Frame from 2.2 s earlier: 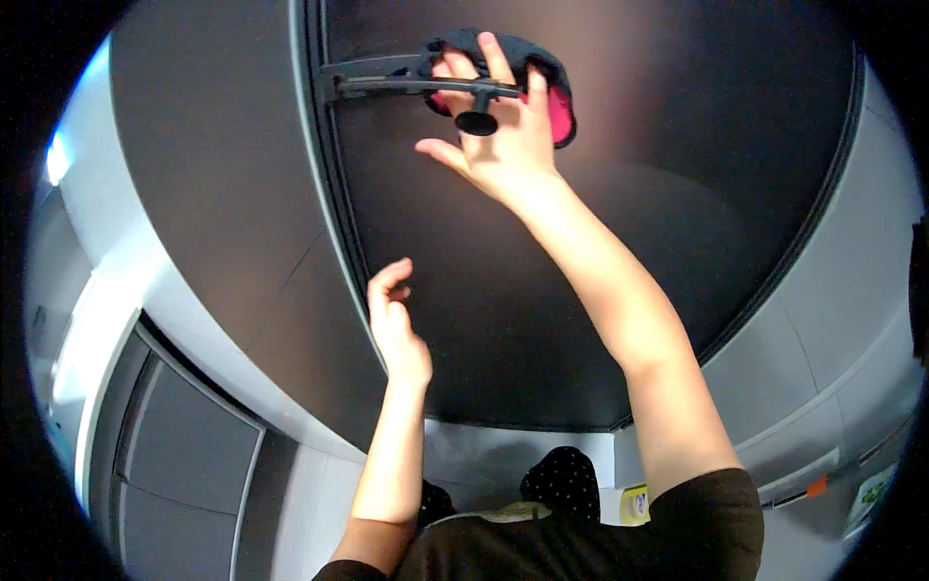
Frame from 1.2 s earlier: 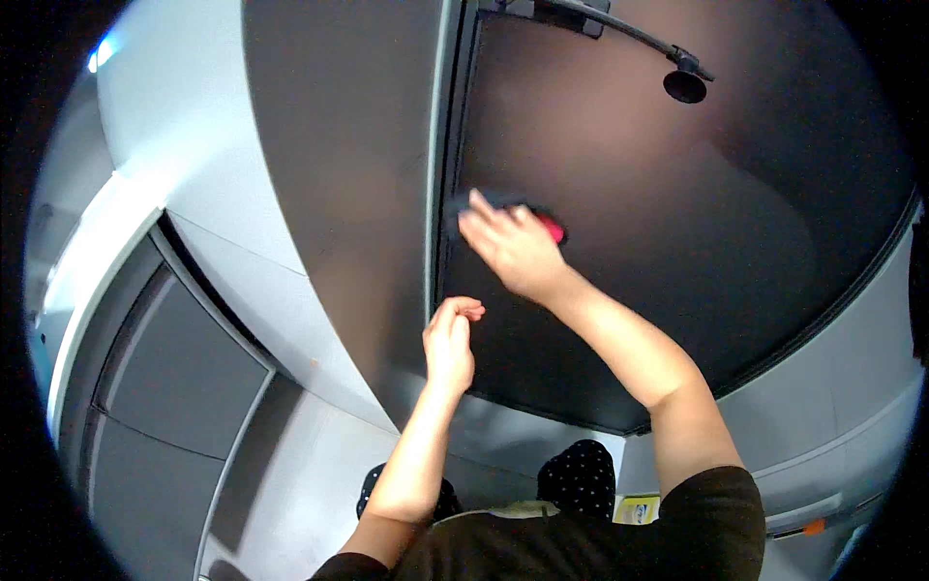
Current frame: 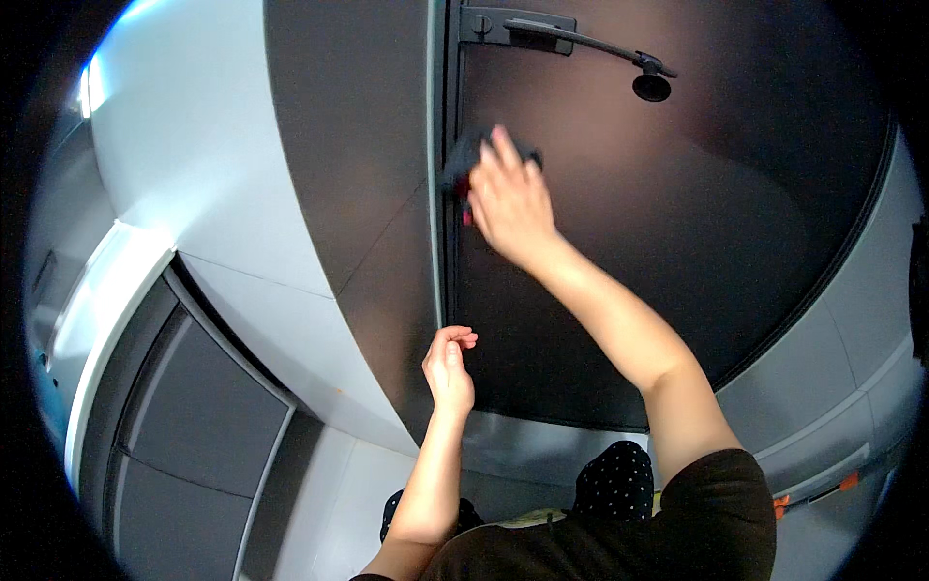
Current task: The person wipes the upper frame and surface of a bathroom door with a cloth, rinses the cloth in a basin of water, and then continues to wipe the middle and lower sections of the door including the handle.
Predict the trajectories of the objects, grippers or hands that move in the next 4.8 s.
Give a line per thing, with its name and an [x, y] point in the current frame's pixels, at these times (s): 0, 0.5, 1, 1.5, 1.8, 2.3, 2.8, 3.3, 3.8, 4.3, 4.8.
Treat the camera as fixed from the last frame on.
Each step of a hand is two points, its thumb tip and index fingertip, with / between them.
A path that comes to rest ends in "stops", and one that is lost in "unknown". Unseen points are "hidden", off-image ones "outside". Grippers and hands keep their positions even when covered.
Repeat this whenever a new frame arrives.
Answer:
pink and dark gray cleaning cloth: [482, 166] [471, 233] [485, 329] [740, 172] [800, 269] [710, 372] [675, 183] [586, 259] [514, 317] [713, 275] [687, 392]
left hand: [449, 332]/[467, 328] [448, 327]/[463, 320] [449, 327]/[458, 320] [483, 330]/[480, 317] [490, 332]/[490, 321] [490, 331]/[492, 324] [480, 329]/[485, 322] [470, 339]/[477, 328] [475, 328]/[481, 321] [485, 328]/[490, 322] [507, 348]/[514, 346]
right hand: [481, 195]/[476, 165] [470, 261]/[466, 241] [487, 349]/[474, 339] [716, 172]/[751, 149] [785, 257]/[809, 257] [721, 357]/[726, 369] [629, 213]/[651, 196] [524, 385]/[513, 382] [519, 339]/[493, 326] [681, 277]/[719, 256] [699, 379]/[704, 387]

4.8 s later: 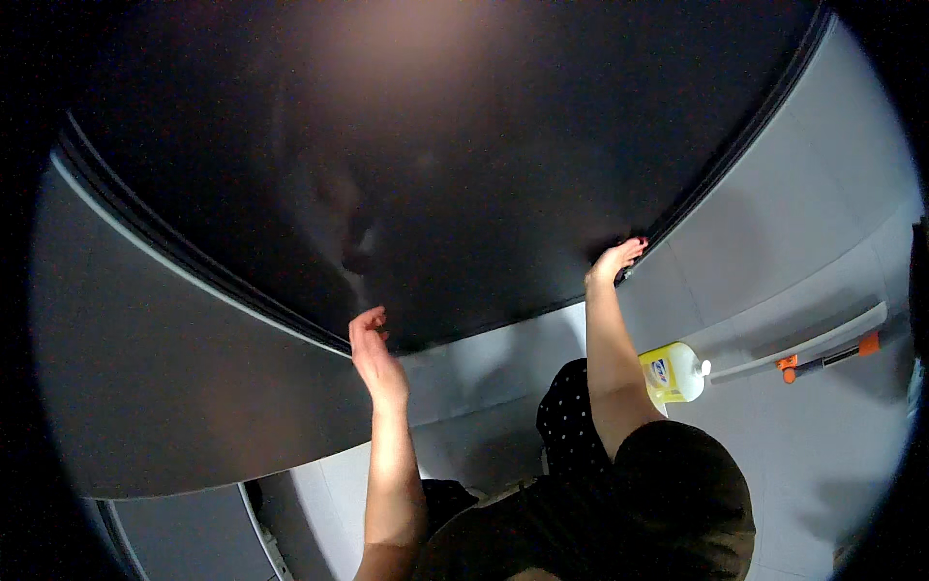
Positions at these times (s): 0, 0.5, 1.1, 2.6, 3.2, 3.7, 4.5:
pink and dark gray cleaning cloth: [627, 253] [428, 230] [544, 212] [623, 261] [613, 283] [481, 287] [527, 289]
left hand: [367, 324]/[380, 309] [394, 311]/[412, 296] [386, 328]/[401, 313] [371, 384]/[385, 365] [376, 388]/[390, 369] [394, 387]/[402, 370] [374, 402]/[391, 380]
right hand: [635, 234]/[645, 239] [429, 262]/[409, 225] [527, 222]/[525, 195] [607, 254]/[623, 250] [604, 270]/[608, 273] [461, 298]/[475, 277] [508, 310]/[498, 300]

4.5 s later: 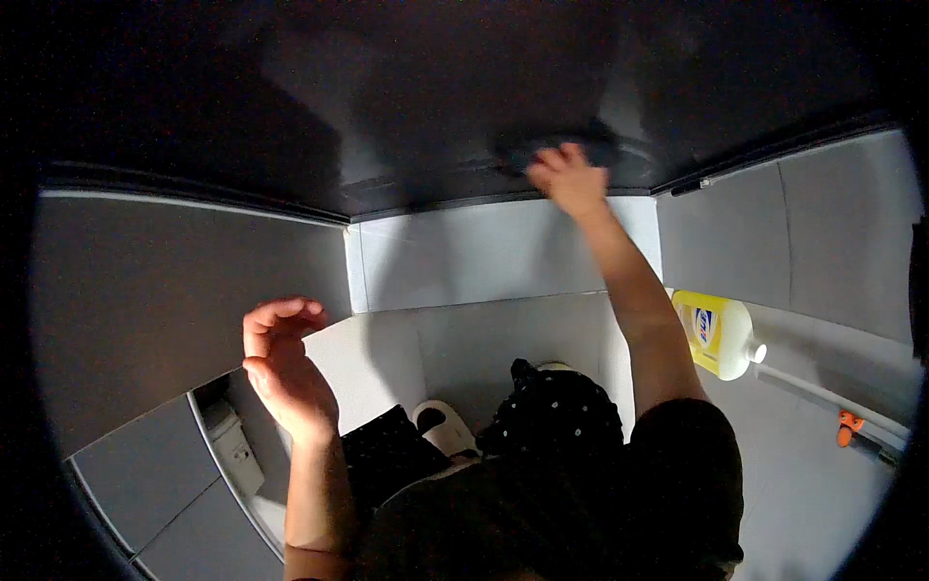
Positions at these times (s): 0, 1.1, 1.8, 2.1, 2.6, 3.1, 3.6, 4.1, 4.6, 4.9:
pink and dark gray cleaning cloth: [563, 153] [336, 195] [646, 186] [638, 177] [408, 200] [346, 198] [200, 199] [331, 366] [318, 476] [318, 458]
left hand: [243, 361]/[296, 299] [239, 377]/[288, 317] [292, 385]/[329, 313] [287, 386]/[325, 320] [206, 349]/[257, 306] [220, 304]/[239, 320] [214, 354]/[228, 373] [206, 450]/[230, 467] [208, 497]/[232, 507] [210, 500]/[227, 481]
right hand: [530, 176]/[518, 160] [381, 166]/[341, 147] [672, 155]/[650, 134] [659, 164]/[641, 147] [439, 176]/[402, 167] [363, 172]/[332, 169] [216, 171]/[181, 183] [294, 321]/[302, 340] [303, 476]/[285, 481] [298, 461]/[281, 463]

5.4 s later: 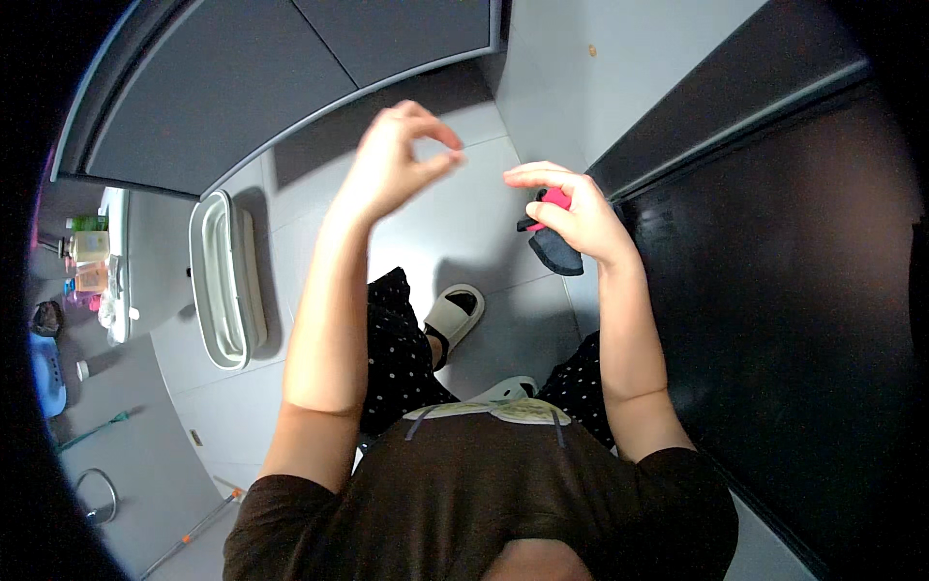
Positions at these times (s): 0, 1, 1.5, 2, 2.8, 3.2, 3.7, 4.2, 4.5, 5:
pink and dark gray cleaning cloth: [552, 232] [577, 235] [600, 238] [611, 238] [761, 131] [677, 121] [570, 205] [646, 140] [731, 75] [556, 163]
left hand: [443, 152]/[441, 139] [232, 321]/[201, 304] [238, 305]/[208, 274] [266, 184]/[239, 183] [515, 127]/[496, 103] [529, 97]/[530, 67] [599, 154]/[599, 94] [596, 145]/[590, 88] [582, 138]/[580, 88] [581, 143]/[567, 78]
right hand: [532, 204]/[512, 180] [566, 193]/[545, 181] [610, 190]/[584, 193] [641, 207]/[610, 199] [777, 150]/[795, 108] [636, 97]/[728, 109] [571, 193]/[574, 194] [644, 131]/[668, 139] [696, 60]/[798, 79] [580, 167]/[601, 165]

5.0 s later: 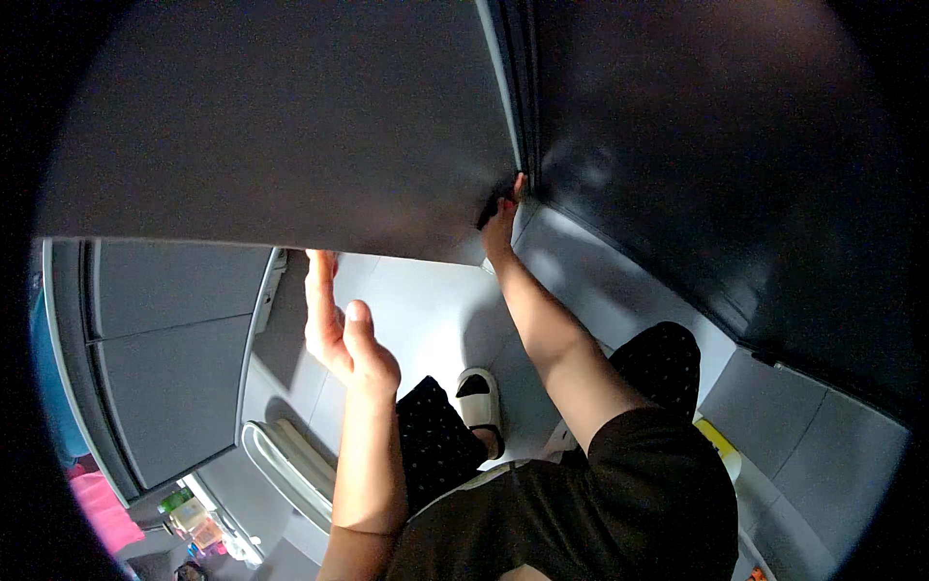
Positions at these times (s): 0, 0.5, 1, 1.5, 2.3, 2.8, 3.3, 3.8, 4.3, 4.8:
pink and dark gray cleaning cloth: [496, 205] [485, 187] hidden [170, 49] hidden hidden hidden hidden hidden hidden
left hand: [371, 286]/[330, 224] [392, 281]/[367, 219] [308, 299]/[320, 213] [333, 262]/[336, 203] [105, 357]/[119, 232] unknown
right hand: [519, 190]/[538, 170] [483, 173]/[536, 134] unknown

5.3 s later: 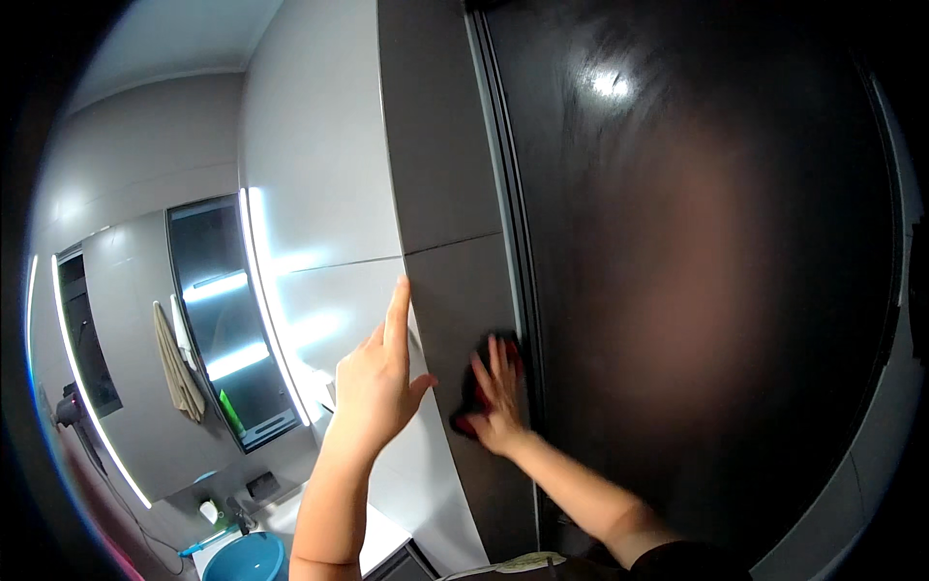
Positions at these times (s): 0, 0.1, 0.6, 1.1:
pink and dark gray cleaning cloth: [488, 386] [471, 307] outside [438, 21]
left hand: [425, 372]/[403, 283] [426, 345]/[395, 247] [418, 291]/[386, 212] [414, 290]/[384, 209]
right hand: [463, 408]/[475, 353] [440, 346]/[444, 280] [378, 9]/outside [420, 13]/outside

